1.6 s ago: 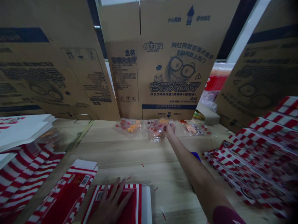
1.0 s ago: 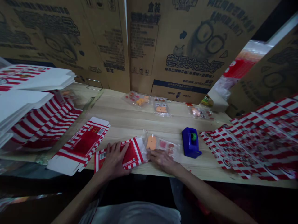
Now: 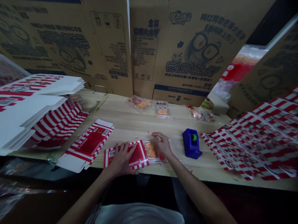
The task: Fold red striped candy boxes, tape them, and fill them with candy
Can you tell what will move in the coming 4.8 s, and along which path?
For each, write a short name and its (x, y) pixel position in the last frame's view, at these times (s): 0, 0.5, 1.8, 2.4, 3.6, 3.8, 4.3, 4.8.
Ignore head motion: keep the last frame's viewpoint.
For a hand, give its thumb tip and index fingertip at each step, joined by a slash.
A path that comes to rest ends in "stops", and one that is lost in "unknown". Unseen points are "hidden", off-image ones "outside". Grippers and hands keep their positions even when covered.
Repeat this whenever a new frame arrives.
red striped candy box: (127, 156) (134, 158) (145, 193) (143, 197) (144, 191) stops
left hand: (135, 173)/(135, 146) (142, 172)/(143, 147) (139, 166)/(134, 169) (136, 169)/(138, 167) (136, 166)/(139, 160) stops
right hand: (155, 138)/(151, 137) (153, 147)/(152, 143) (158, 166)/(158, 172) (155, 163)/(154, 168) (153, 162)/(153, 160) (153, 160)/(154, 160) (154, 160)/(154, 159) (155, 160)/(152, 158)

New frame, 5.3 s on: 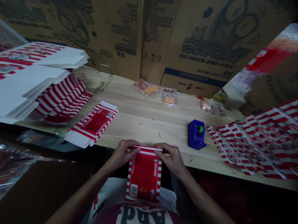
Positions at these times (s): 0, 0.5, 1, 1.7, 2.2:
red striped candy box: (144, 174) (144, 175) (148, 173) (149, 176) (151, 180)
left hand: (139, 149)/(141, 147) (142, 148)/(141, 152) (147, 147)/(146, 148) (152, 149)/(149, 151) (155, 152)/(152, 156)
right hand: (155, 151)/(154, 150) (191, 144)/(190, 141) (205, 140)/(203, 142) (198, 151)/(197, 154) (156, 156)/(161, 152)

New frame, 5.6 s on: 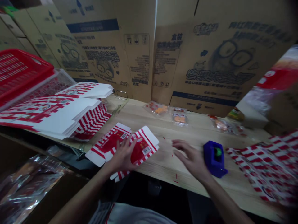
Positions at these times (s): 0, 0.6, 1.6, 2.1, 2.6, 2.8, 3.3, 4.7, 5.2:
red striped candy box: (136, 152) (147, 166) (154, 155) (163, 156) (161, 182) (160, 185) (160, 185) (162, 189) (162, 189)
left hand: (134, 165)/(136, 140) (150, 180)/(147, 149) (149, 149)/(149, 148) (153, 163)/(155, 162) (152, 158)/(150, 146) (153, 161)/(151, 149) (154, 154)/(154, 155) (155, 158)/(155, 162) (155, 161)/(155, 162)
right hand: (172, 148)/(170, 145) (156, 149)/(157, 151) (166, 157)/(161, 149) (173, 152)/(172, 149) (175, 168)/(176, 157) (176, 161)/(174, 155) (174, 159)/(171, 157) (171, 157)/(172, 165) (170, 163)/(171, 161)

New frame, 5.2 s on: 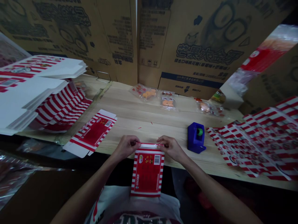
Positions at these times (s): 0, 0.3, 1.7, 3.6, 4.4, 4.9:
red striped candy box: (148, 170) (149, 171) (132, 160) (134, 137) (127, 137) (130, 139)
clear candy packet: (168, 100) (168, 100) (168, 100) (165, 100) (162, 132) (155, 130)
left hand: (141, 146)/(141, 147) (143, 147)/(143, 150) (142, 129)/(141, 131) (128, 150)/(135, 127) (133, 146)/(129, 128) (136, 150)/(132, 129)

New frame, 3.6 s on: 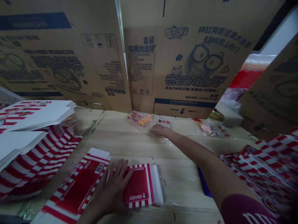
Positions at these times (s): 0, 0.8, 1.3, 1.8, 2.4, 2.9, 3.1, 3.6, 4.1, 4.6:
red striped candy box: (133, 186) (123, 190) (127, 190) (128, 194) outside outside outside outside outside outside
clear candy packet: (163, 128) (167, 184) (157, 175) hidden hidden hidden hidden hidden hidden hidden
left hand: (126, 210)/(132, 168) (132, 203)/(125, 174) (136, 209)/(129, 174) (138, 206)/(131, 174) (140, 217)/(133, 187) outside/(141, 222) (142, 218)/outside outside outside outside
right hand: (152, 132)/(153, 133) (153, 157)/(146, 156) (156, 154)/(152, 152) (147, 179)/(148, 169) (166, 208)/(169, 188) (169, 222)/(170, 219) (169, 218)/(172, 222) (166, 223)/(163, 223) (161, 221)/outside outside

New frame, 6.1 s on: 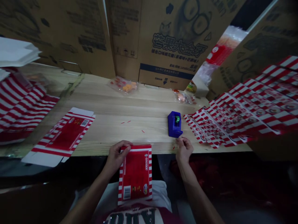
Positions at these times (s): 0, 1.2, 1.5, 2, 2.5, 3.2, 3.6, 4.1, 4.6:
red striped candy box: (136, 174) (133, 173) (132, 141) (133, 133) (129, 118) (119, 117) stops
red striped candy box: (64, 136) (64, 136) (64, 136) (73, 138) (80, 139) (90, 151) (91, 156) (91, 149) (92, 148)
left hand: (131, 147)/(130, 149) (131, 151)/(130, 144) (131, 152)/(134, 139) unknown
right hand: (181, 138)/(180, 139) (137, 145)/(140, 149) (149, 116)/(143, 126) (151, 130)/(148, 127) (142, 122)/(141, 120) (91, 128)/(96, 125) (91, 129)/(92, 126) (75, 131)/(79, 133) (71, 134)/(81, 134)

